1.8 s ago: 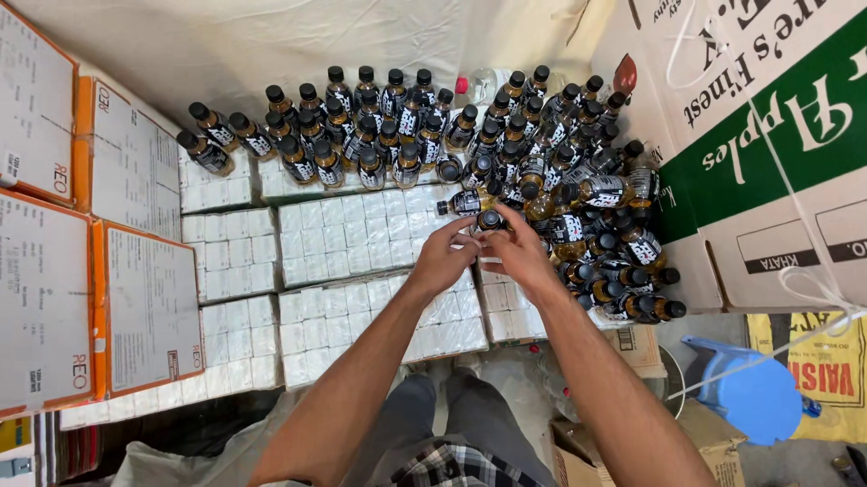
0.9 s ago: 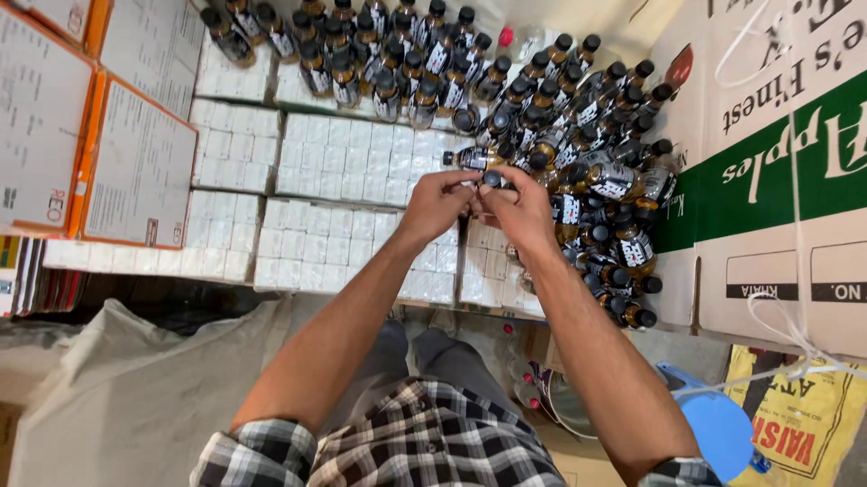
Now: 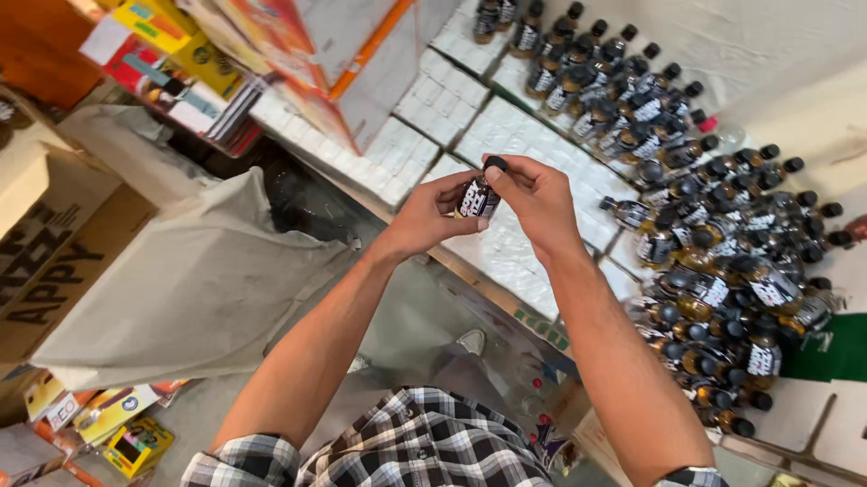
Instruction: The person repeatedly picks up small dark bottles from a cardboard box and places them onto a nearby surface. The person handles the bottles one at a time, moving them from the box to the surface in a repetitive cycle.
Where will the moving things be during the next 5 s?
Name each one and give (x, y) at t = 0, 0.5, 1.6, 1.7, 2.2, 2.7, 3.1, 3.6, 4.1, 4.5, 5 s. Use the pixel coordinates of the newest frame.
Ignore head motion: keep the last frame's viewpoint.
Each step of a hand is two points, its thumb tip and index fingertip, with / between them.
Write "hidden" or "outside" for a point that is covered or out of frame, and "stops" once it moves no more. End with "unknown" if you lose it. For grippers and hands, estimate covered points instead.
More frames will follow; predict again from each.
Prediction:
small black-capped Appy Fizz bottle: (480, 193) (177, 204) outside outside outside outside outside stops
left hand: (488, 224)/(483, 171) (140, 244)/(127, 186) outside outside outside outside outside outside (84, 174)/(121, 155) (444, 243)/(461, 216) (600, 323)/(615, 305)
right hand: (487, 168)/(486, 157) (76, 185)/(81, 163) outside outside outside outside outside outside (151, 204)/(154, 147) (502, 280)/(527, 233) (671, 335)/(693, 311)

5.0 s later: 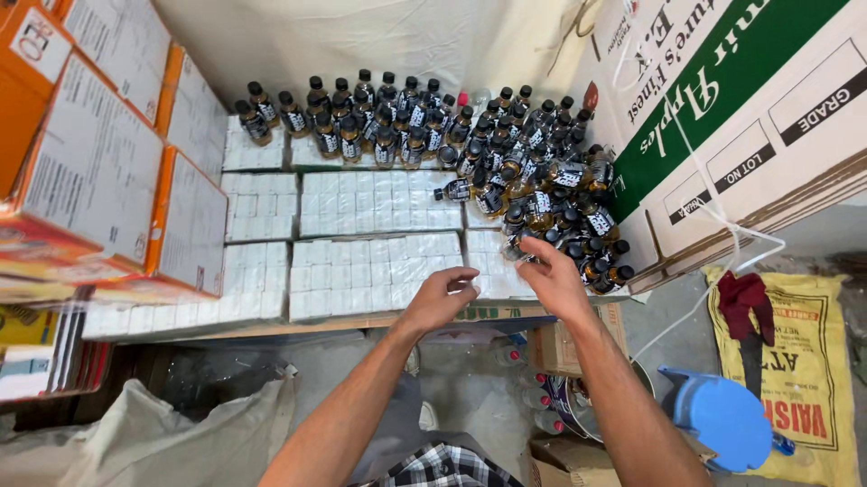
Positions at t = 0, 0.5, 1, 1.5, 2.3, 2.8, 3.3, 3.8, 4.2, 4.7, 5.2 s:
small black-capped Appy Fizz bottle: (562, 174) (562, 175) (545, 174) (529, 167) (239, 320) outside outside outside outside outside outside
left hand: (475, 293)/(478, 272) (516, 196)/(512, 195) (537, 145)/(531, 154) (537, 178)/(521, 150) (237, 353)/(203, 319) outside outside outside outside outside outside
right hand: (520, 265)/(523, 238) (549, 188)/(550, 167) (551, 179)/(543, 161) (530, 153)/(542, 134) (255, 344)/(225, 296) outside outside outside outside outside outside

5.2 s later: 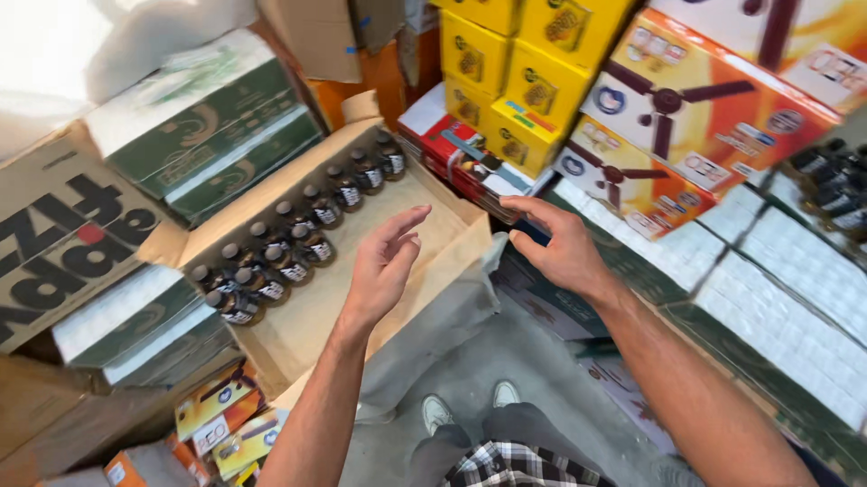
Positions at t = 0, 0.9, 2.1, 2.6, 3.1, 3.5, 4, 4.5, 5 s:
small black-capped Appy Fizz bottle: hidden hidden outside outside outside (823, 292) (515, 277) (360, 275) (350, 235)
left hand: (415, 244)/(426, 211) outside outside outside outside (848, 312)/(830, 284) (517, 327)/(493, 289) (320, 296)/(339, 287) (309, 249)/(320, 268)
right hand: (515, 231)/(501, 197) outside outside outside outside outside (566, 292)/(545, 259) (357, 282)/(344, 254) (343, 236)/(341, 220)

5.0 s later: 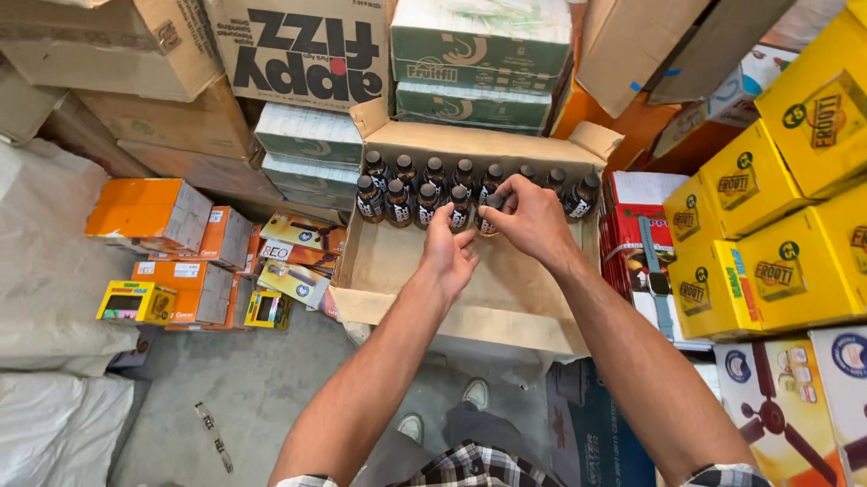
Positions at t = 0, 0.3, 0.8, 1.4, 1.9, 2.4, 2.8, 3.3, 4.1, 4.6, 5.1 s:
left hand: (454, 197)/(446, 217) (450, 199)/(441, 218) (449, 202)/(441, 218) (448, 233)/(465, 234) (537, 353)/(544, 364) outside outside outside outside outside outside
right hand: (485, 213)/(495, 200) (490, 199)/(498, 201) (494, 242)/(479, 229) (572, 280)/(560, 249) outside outside outside outside outside outside outside

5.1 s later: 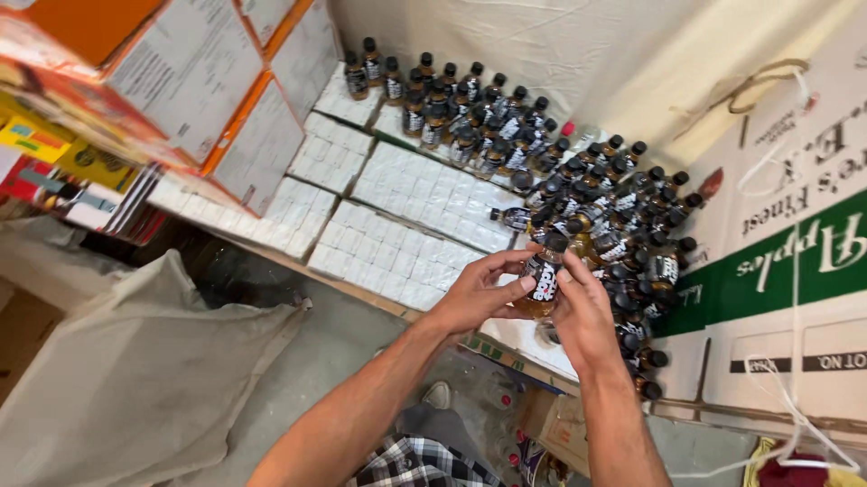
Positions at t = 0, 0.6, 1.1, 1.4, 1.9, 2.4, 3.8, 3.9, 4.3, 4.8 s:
small black-capped Appy Fizz bottle: (540, 277) (274, 302) (70, 375) outside outside outside outside stops
left hand: (535, 279)/(536, 253) (232, 332)/(244, 294) outside/(22, 370) outside outside outside outside outside outside (40, 429)/(77, 346)
right hand: (560, 272)/(555, 246) (274, 332)/(279, 268) (53, 406)/(65, 345) outside outside outside outside outside outside (178, 410)/(216, 349)

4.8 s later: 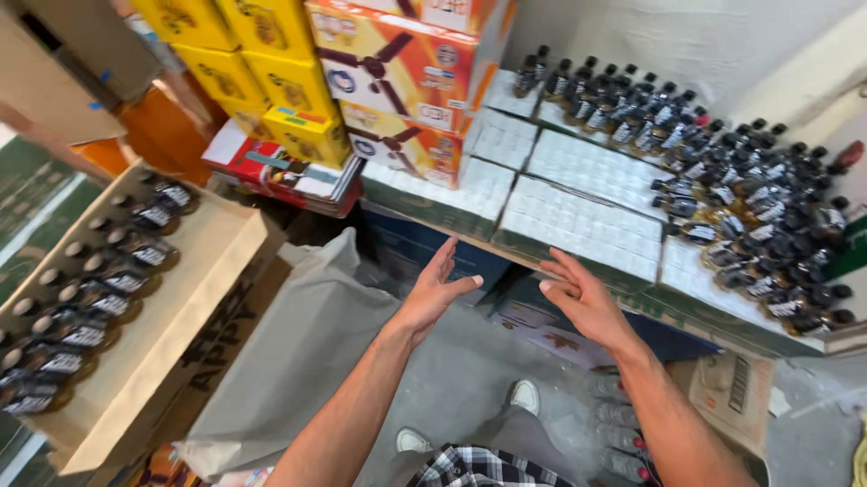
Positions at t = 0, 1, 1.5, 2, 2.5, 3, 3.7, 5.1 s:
small black-capped Appy Fizz bottle: (694, 231) (694, 231) (670, 224) (691, 186) (662, 189) (512, 200) (226, 210) (145, 224)
left hand: (483, 282)/(456, 240) (685, 215)/(666, 231) (692, 206)/(666, 218) (700, 200)/(692, 166) (670, 203)/(656, 168) (508, 216)/(497, 179) (236, 238)/(207, 211) (124, 255)/(136, 280)
right hand: (543, 287)/(550, 249) (698, 226)/(694, 203) (677, 224)/(674, 228) (698, 181)/(697, 152) (672, 204)/(653, 171) (521, 215)/(504, 179) (235, 228)/(214, 191) (153, 236)/(130, 212)

